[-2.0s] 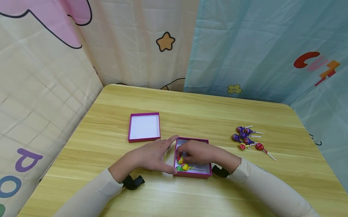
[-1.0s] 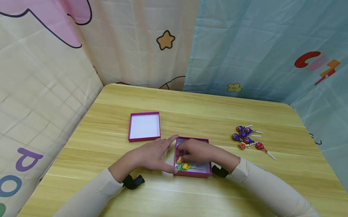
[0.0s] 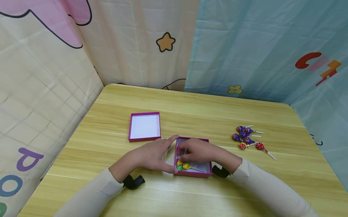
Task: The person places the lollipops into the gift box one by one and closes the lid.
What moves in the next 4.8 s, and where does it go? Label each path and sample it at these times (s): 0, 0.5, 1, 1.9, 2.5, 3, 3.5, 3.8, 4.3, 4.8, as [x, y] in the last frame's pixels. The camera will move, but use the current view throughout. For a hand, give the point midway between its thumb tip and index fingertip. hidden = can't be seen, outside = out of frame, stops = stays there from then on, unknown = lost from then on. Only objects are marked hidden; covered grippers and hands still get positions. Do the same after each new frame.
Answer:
yellow and red lollipop: [243, 146] [243, 146] [243, 146] [243, 146] [242, 145] [243, 146] [238, 145] [234, 144] [227, 142] [214, 142]
right hand: [179, 160] [183, 149] [204, 136] [237, 139] [241, 146] [241, 148] [237, 147] [232, 146] [226, 145] [212, 145]

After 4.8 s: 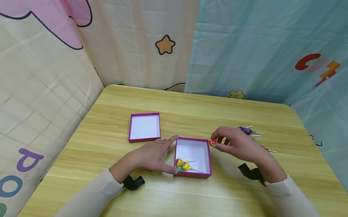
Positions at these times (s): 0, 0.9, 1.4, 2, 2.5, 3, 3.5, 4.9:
yellow and red lollipop: [213, 142] [186, 150] [183, 154] stops
right hand: [212, 145] [183, 153] [181, 157] [183, 160] [183, 160] [183, 160] [182, 160] [184, 154]

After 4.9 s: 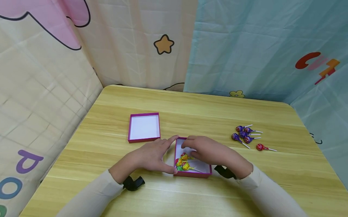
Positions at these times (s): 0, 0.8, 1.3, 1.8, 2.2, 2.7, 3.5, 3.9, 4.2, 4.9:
red lollipop: [260, 147] [260, 147] [260, 147] [260, 147] [259, 147] [260, 147] [251, 142] [244, 140] [240, 139] [226, 138]
right hand: [184, 153] [219, 137] [243, 137] [257, 143] [259, 147] [259, 149] [249, 144] [244, 142] [239, 142] [226, 142]

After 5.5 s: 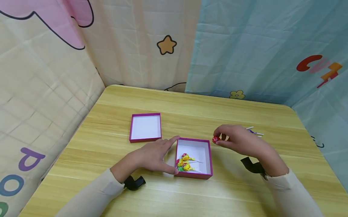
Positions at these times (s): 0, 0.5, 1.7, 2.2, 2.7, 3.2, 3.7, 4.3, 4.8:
red lollipop: [216, 139] [207, 141] [186, 149] [182, 149] [181, 151] [181, 152] stops
right hand: [214, 143] [204, 144] [184, 153] [179, 154] [179, 155] [178, 155] [180, 154] [181, 156] [182, 151]

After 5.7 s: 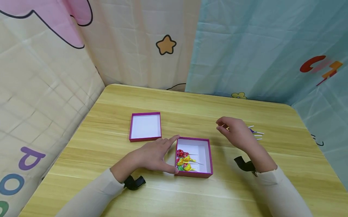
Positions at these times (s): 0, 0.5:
right hand: [216, 128] [230, 129]

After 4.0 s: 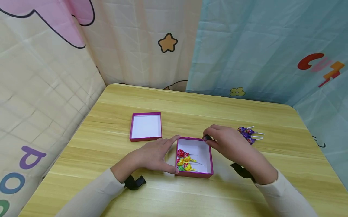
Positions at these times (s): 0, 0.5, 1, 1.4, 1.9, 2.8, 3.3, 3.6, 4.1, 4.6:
purple lollipop: [207, 138] [195, 142] [187, 148] [187, 149] [187, 149] [184, 149] stops
right hand: [204, 142] [192, 146] [185, 151] [185, 152] [186, 152] [184, 155] [182, 156] [180, 156] [187, 157] [188, 161]

